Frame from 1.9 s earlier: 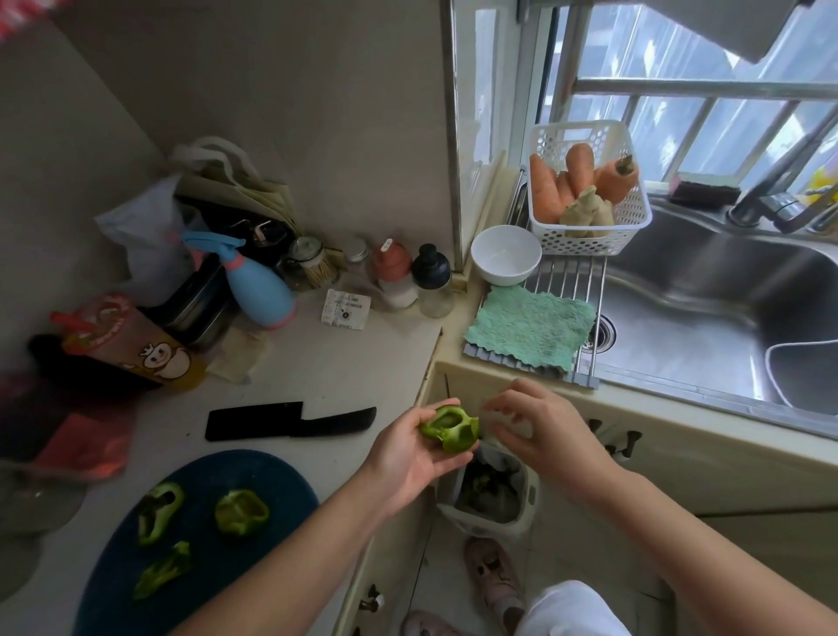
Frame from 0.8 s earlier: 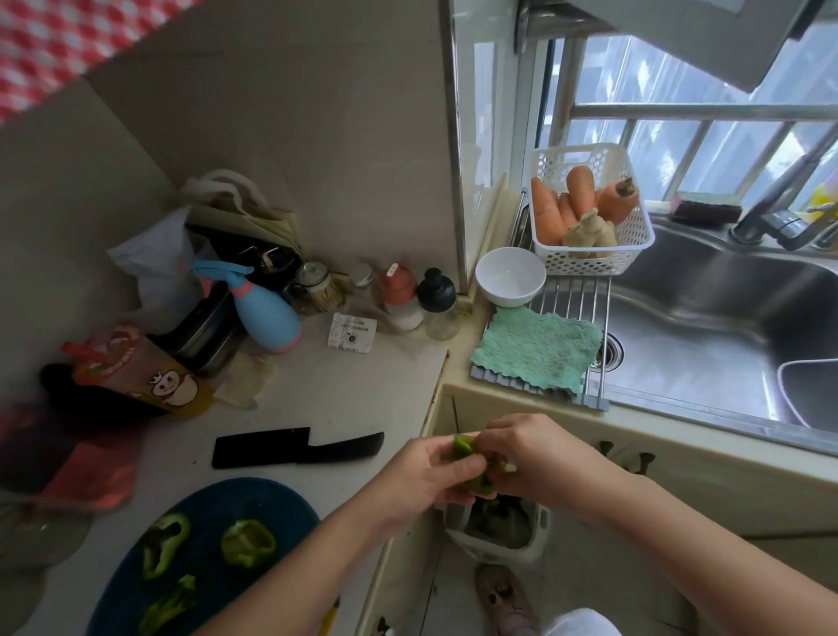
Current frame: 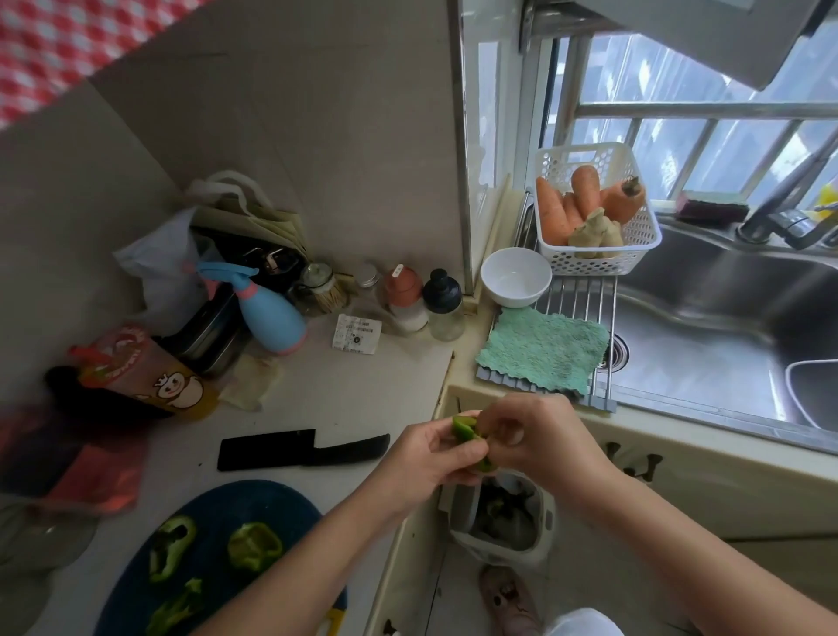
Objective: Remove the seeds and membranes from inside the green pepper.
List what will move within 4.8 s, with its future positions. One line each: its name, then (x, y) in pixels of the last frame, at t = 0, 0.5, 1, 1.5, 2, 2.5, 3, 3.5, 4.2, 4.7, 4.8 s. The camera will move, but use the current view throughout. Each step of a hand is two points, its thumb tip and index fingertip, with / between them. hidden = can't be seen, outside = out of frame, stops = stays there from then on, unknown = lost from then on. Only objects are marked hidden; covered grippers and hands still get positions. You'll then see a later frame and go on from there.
hollow green pepper quarter: (470, 439) (478, 426) (471, 440) (471, 439) (481, 439) (468, 423) (474, 440) (475, 440) (462, 457) (440, 475) (431, 477)
left hand: (488, 447)/(491, 420) (492, 453)/(491, 400) (477, 466)/(482, 412) (477, 463)/(484, 411) (483, 443)/(487, 411) (476, 418)/(478, 407) (475, 468)/(481, 418) (476, 482)/(481, 414) (469, 492)/(465, 433) (448, 472)/(445, 448) (442, 475)/(438, 448)
right hand: (483, 452)/(475, 438) (521, 414)/(514, 400) (535, 445)/(517, 442) (494, 444)/(486, 435) (493, 446)/(489, 442) (497, 430)/(493, 432) (516, 462)/(539, 478) (532, 478)/(529, 487) (536, 480)/(516, 472) (521, 475)/(517, 474) (513, 471)/(513, 472)

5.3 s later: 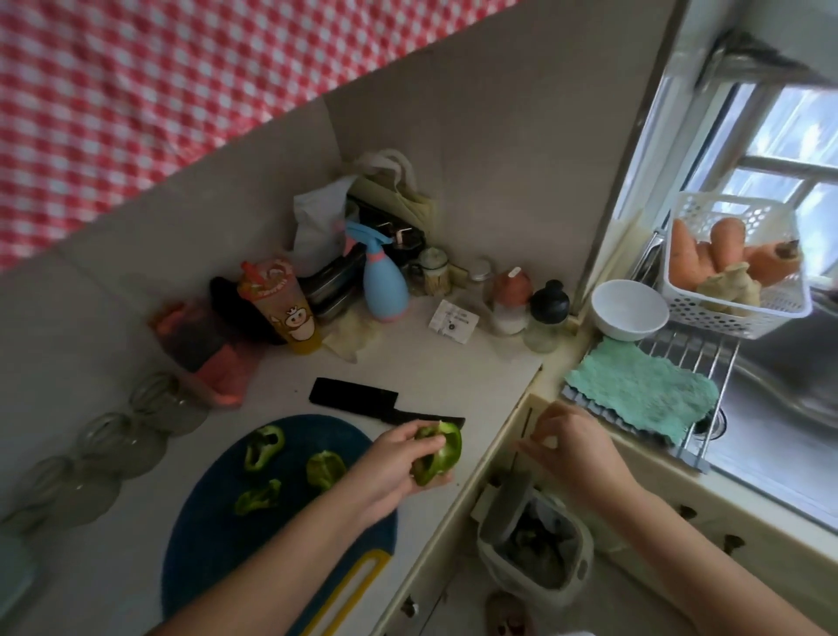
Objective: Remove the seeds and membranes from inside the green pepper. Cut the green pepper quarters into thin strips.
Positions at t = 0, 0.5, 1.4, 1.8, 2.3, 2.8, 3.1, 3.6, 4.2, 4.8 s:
hollow green pepper quarter: (437, 450) (470, 459) (489, 447) (491, 454) (492, 465) (464, 475) (384, 469) (270, 535) (257, 542) (257, 542)
broad green pepper quarter: (326, 469) (326, 469) (326, 469) (326, 469) (326, 469) (326, 469) (326, 469) (326, 469) (326, 469) (333, 486)
black kitchen knife: (385, 405) (385, 405) (385, 405) (385, 405) (385, 405) (385, 405) (385, 405) (383, 404) (371, 411) (355, 455)
left hand: (447, 440)/(448, 426) (480, 450)/(481, 436) (500, 438)/(499, 428) (499, 444)/(499, 435) (502, 456)/(498, 444) (468, 463)/(469, 453) (384, 459)/(382, 450) (266, 523)/(264, 513) (347, 475)/(285, 456) (351, 496)/(316, 457)
right hand: (515, 441)/(536, 453) (573, 492)/(562, 499) (568, 480)/(574, 504) (575, 500)/(573, 494) (572, 507)/(575, 493) (540, 497)/(544, 477) (439, 454)/(446, 449) (407, 429)/(393, 400) (381, 429)/(381, 406) (369, 464)/(400, 474)

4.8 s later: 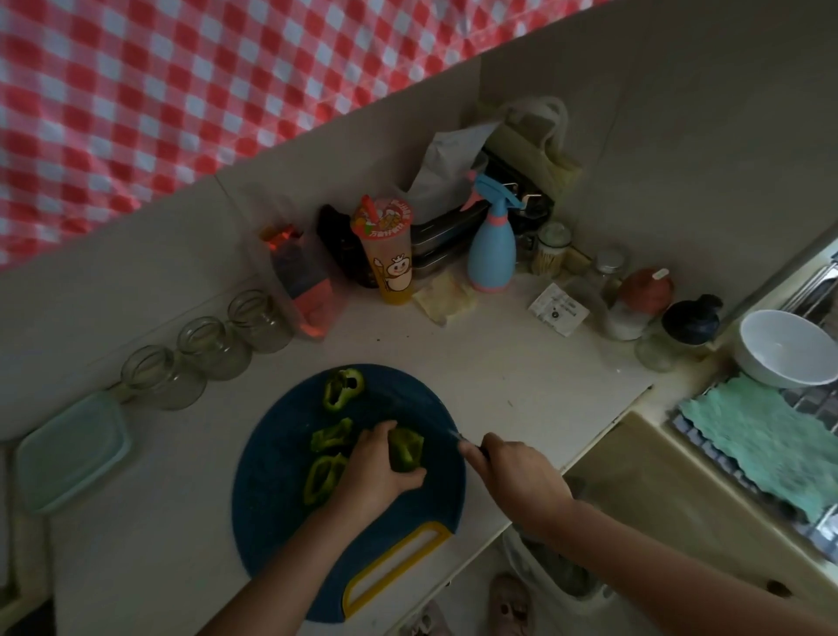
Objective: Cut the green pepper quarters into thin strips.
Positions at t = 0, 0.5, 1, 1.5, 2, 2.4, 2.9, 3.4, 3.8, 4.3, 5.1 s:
black kitchen knife: (439, 428) (428, 451) (430, 457) (419, 458) (419, 452) (429, 447) (420, 441) (406, 450) (416, 439) (413, 458) (407, 453)
left hand: (425, 466)/(394, 415) (425, 462)/(399, 429) (428, 464)/(401, 436) (408, 452)/(383, 431) (431, 463)/(395, 436) (422, 461)/(396, 434) (418, 465)/(392, 416) (417, 465)/(385, 425) (416, 477)/(397, 433) (411, 467)/(394, 440) (407, 462)/(389, 435)
right hand: (457, 444)/(482, 460) (455, 485)/(467, 481) (452, 489)/(468, 486) (440, 486)/(457, 489) (440, 475)/(456, 484) (450, 456)/(467, 500) (438, 450)/(450, 499) (416, 459)/(432, 485) (429, 448)/(435, 488) (429, 479)/(441, 506) (418, 465)/(425, 503)

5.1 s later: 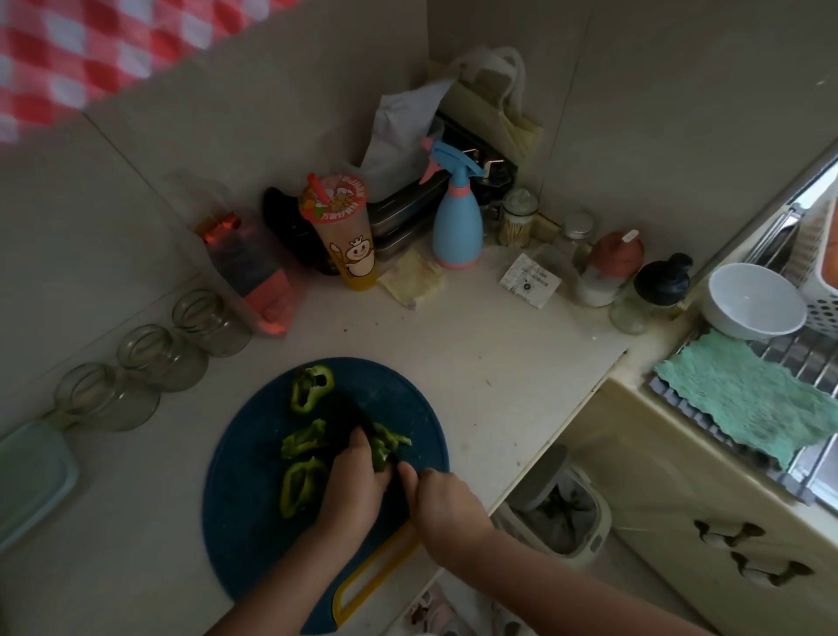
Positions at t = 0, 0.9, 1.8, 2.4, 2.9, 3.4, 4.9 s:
broad green pepper quarter: (380, 450) (371, 441) (368, 453) (368, 452) (376, 450) (366, 436) (373, 444)
black kitchen knife: (385, 449) (408, 428) (388, 462) (385, 454) (382, 435) (392, 429) (384, 436)
left hand: (387, 456)/(366, 430) (377, 448)/(373, 445) (370, 458)/(360, 443) (371, 462)/(361, 441) (385, 452)/(373, 442) (371, 435)/(374, 449) (374, 441)/(376, 451)
right hand: (398, 461)/(409, 497) (417, 450)/(422, 488) (401, 484)/(418, 502) (398, 474)/(416, 492) (387, 443)/(397, 488) (400, 446)/(415, 496) (393, 451)/(406, 501)

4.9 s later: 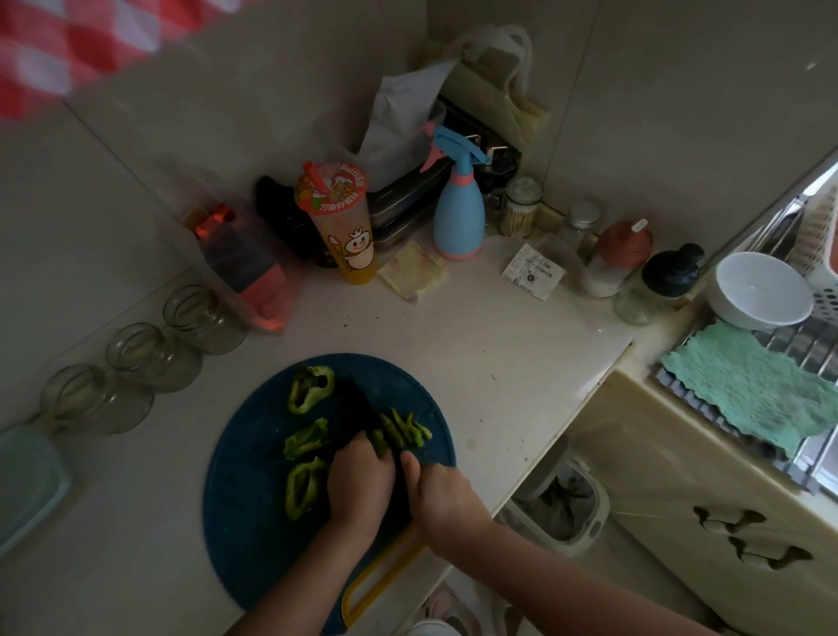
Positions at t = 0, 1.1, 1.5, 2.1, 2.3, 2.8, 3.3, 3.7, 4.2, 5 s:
broad green pepper quarter: (378, 442) (369, 429) (374, 433) (376, 432) (379, 433) (374, 425) (368, 431) (374, 430) stops
black kitchen knife: (390, 435) (397, 442) (399, 449) (398, 445) (397, 441) (387, 430) (377, 410) (397, 425) (392, 435) (381, 423)
left hand: (379, 439)/(381, 449) (369, 431)/(357, 433) (367, 434)/(348, 428) (369, 435)/(351, 426) (368, 433)/(348, 424) (368, 429)/(346, 402) (375, 425)/(357, 430) (370, 432)/(343, 428) (366, 435)/(345, 428) (370, 430)/(349, 421)
right hand: (400, 451)/(415, 502) (407, 450)/(432, 501) (412, 465)/(433, 511) (409, 459)/(430, 509) (411, 456)/(434, 509) (403, 443)/(415, 494) (391, 415)/(387, 447) (411, 435)/(424, 487) (408, 452)/(427, 508) (393, 434)/(404, 486)

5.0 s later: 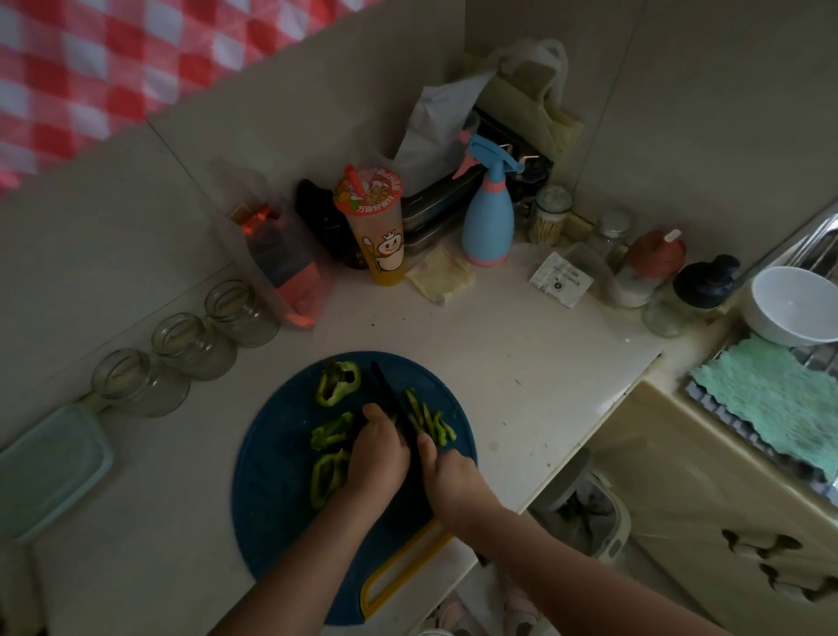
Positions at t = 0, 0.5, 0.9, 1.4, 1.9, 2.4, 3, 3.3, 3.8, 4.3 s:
broad green pepper quarter: (399, 428) (382, 418) (391, 435) (397, 437) (396, 435) (396, 434) (386, 429) (381, 426) (392, 428) (396, 431)
black kitchen knife: (406, 420) (402, 425) (404, 425) (406, 416) (412, 434) (412, 438) (394, 414) (400, 419) (415, 422) (414, 429)
left hand: (394, 427)/(374, 417) (380, 422)/(366, 416) (393, 435)/(381, 432) (397, 433)/(384, 436) (400, 433)/(383, 428) (397, 435)/(386, 425) (400, 442)/(389, 427) (388, 420)/(378, 425) (393, 425)/(389, 425) (397, 433)/(390, 430)
right hand: (418, 431)/(427, 483) (414, 430)/(420, 480) (416, 429)/(426, 481) (423, 429)/(434, 485) (426, 451)/(448, 507) (421, 451)/(438, 502) (407, 423)/(408, 466) (415, 427)/(422, 478) (429, 437)/(449, 495) (426, 448)/(443, 509)

